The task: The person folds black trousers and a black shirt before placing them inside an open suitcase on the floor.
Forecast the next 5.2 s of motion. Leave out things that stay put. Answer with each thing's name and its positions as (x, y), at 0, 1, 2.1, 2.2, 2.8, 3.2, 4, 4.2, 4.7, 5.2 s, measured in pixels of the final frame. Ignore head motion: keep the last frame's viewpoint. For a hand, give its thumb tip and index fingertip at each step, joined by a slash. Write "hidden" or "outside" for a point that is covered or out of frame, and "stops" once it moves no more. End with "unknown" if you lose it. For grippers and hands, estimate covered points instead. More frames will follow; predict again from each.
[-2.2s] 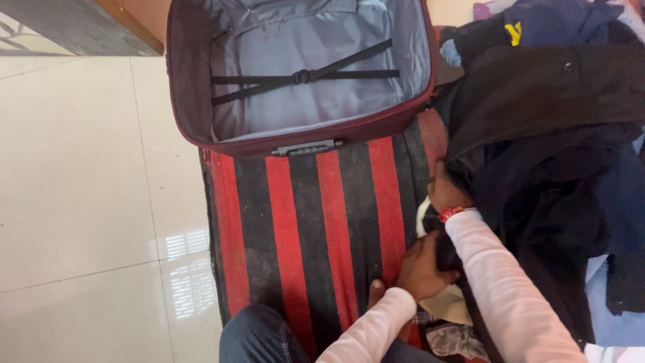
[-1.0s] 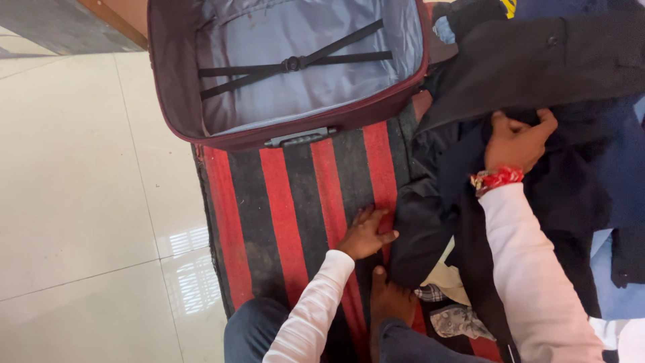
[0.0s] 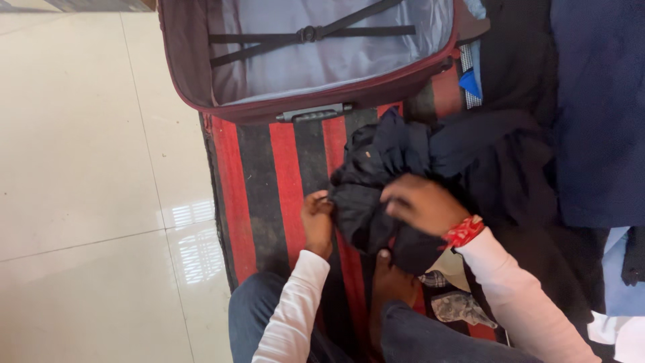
black trousers: (388, 187) (356, 186) (364, 192) (363, 192) (372, 188) (373, 194) (362, 193) (364, 198) (363, 204) (365, 207)
black shirt: (484, 151) (475, 140) (514, 134) stops
left hand: (330, 204)/(327, 193) (285, 212)/(280, 205) (328, 197)/(323, 184) (328, 198)/(325, 185) (341, 194)/(343, 190) (349, 200)/(349, 198) (318, 181)/(316, 181) (331, 199)/(329, 196) (343, 221)/(339, 219) (350, 218)/(346, 215)
right hand: (391, 215)/(387, 201) (493, 148)/(497, 125) (403, 199)/(404, 182) (404, 198)/(403, 181) (355, 213)/(367, 191) (355, 210)/(367, 210) (358, 220)/(374, 220) (362, 201)/(366, 184) (367, 208)/(363, 204) (372, 211)/(367, 198)

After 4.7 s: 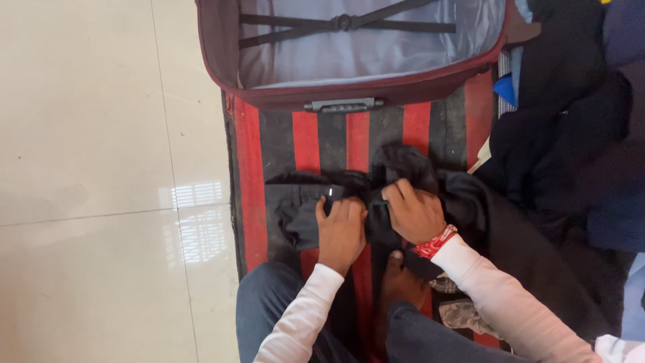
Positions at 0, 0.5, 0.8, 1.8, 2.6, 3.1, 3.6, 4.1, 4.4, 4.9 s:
black trousers: (388, 197) (388, 200) (392, 199) (392, 192) (391, 191) (387, 195) (400, 194) stops
left hand: (365, 213)/(361, 210) (371, 210)/(367, 206) (373, 213)/(371, 209) (366, 194)/(362, 193) (354, 182)/(351, 179) (356, 200)/(347, 186) (374, 203)/(373, 203) (371, 202)/(374, 204) (374, 204)/(377, 207) (347, 216)/(342, 209)
right hand: (390, 201)/(387, 197) (394, 205)/(391, 191) (395, 198)/(396, 190) (375, 212)/(389, 209) (370, 216)/(382, 214) (374, 212)/(385, 187) (393, 199)/(389, 190) (394, 203)/(389, 194) (392, 203)/(389, 193) (400, 202)/(398, 186)

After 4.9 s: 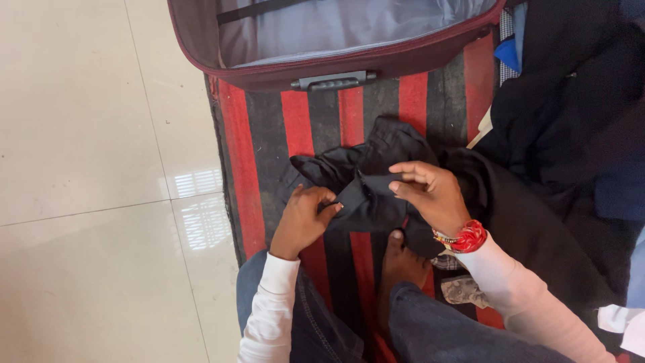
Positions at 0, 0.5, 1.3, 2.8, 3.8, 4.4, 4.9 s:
black trousers: (393, 182) (397, 183) (398, 179) (398, 178) (393, 146) (332, 132) (315, 142)
left hand: (339, 205)/(334, 198) (368, 189)/(367, 198) (371, 195)/(373, 195) (380, 134)/(359, 122) (50, 95)/outside (139, 169)/(110, 153) (150, 211)/(131, 203)
right hand: (393, 187)/(390, 170) (387, 199)/(385, 185) (382, 200)/(387, 194) (468, 178)/(473, 164) (616, 121)/(628, 101) (443, 183)/(457, 150) (436, 122)/(469, 76)

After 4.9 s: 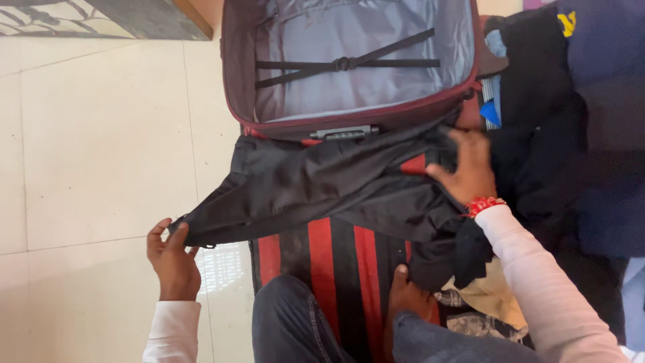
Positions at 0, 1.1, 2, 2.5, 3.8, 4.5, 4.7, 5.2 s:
black trousers: (328, 182) (304, 211) (329, 221) (325, 221) (329, 224) (331, 215) (328, 218) (332, 221)
left hand: (185, 228)/(171, 221) (33, 277)/(24, 272) (109, 297)/(103, 296) (114, 316)/(109, 316) (216, 232)/(188, 224) (220, 220)/(198, 213) (217, 220)/(196, 215) (220, 260)/(200, 262)
right hand: (430, 170)/(455, 135) (514, 190)/(537, 172) (538, 202)/(540, 203) (533, 179)/(536, 185) (455, 144)/(468, 135) (470, 154)/(482, 130) (438, 151)/(442, 133) (435, 171)/(435, 155)

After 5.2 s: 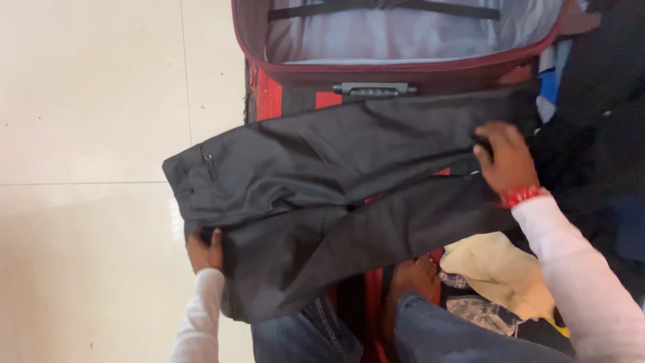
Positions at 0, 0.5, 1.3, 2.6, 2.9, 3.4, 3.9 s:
black trousers: (348, 197) (343, 200) (331, 153) (363, 148) (358, 155) (322, 161) (324, 166)
left hand: (220, 227)/(198, 228) (198, 180)/(182, 145) (71, 160)/(75, 159) (194, 136)/(155, 132) (219, 165)/(194, 175) (176, 161)/(130, 159) (302, 137)/(298, 127)
right hand: (475, 152)/(478, 133) (475, 132)/(487, 112) (556, 175)/(557, 142) (530, 129)/(561, 128) (521, 139)/(552, 123) (483, 155)/(497, 144) (475, 195)/(472, 187)

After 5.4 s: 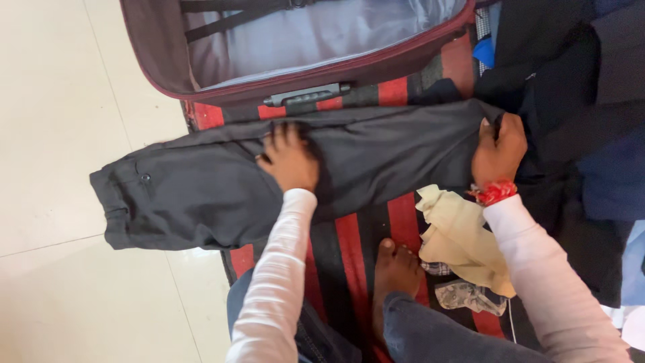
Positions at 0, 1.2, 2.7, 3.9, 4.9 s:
black trousers: (302, 171) (294, 172) (276, 174) (274, 175) (297, 166)
left hand: (307, 142)/(295, 124) (152, 155)/(146, 144) (427, 164)/(411, 151) (408, 167)/(405, 140) (323, 153)/(294, 122)
right hand: (486, 121)/(491, 123) (485, 119)/(492, 125) (430, 162)/(419, 125) (409, 167)/(433, 132) (480, 139)/(481, 131)

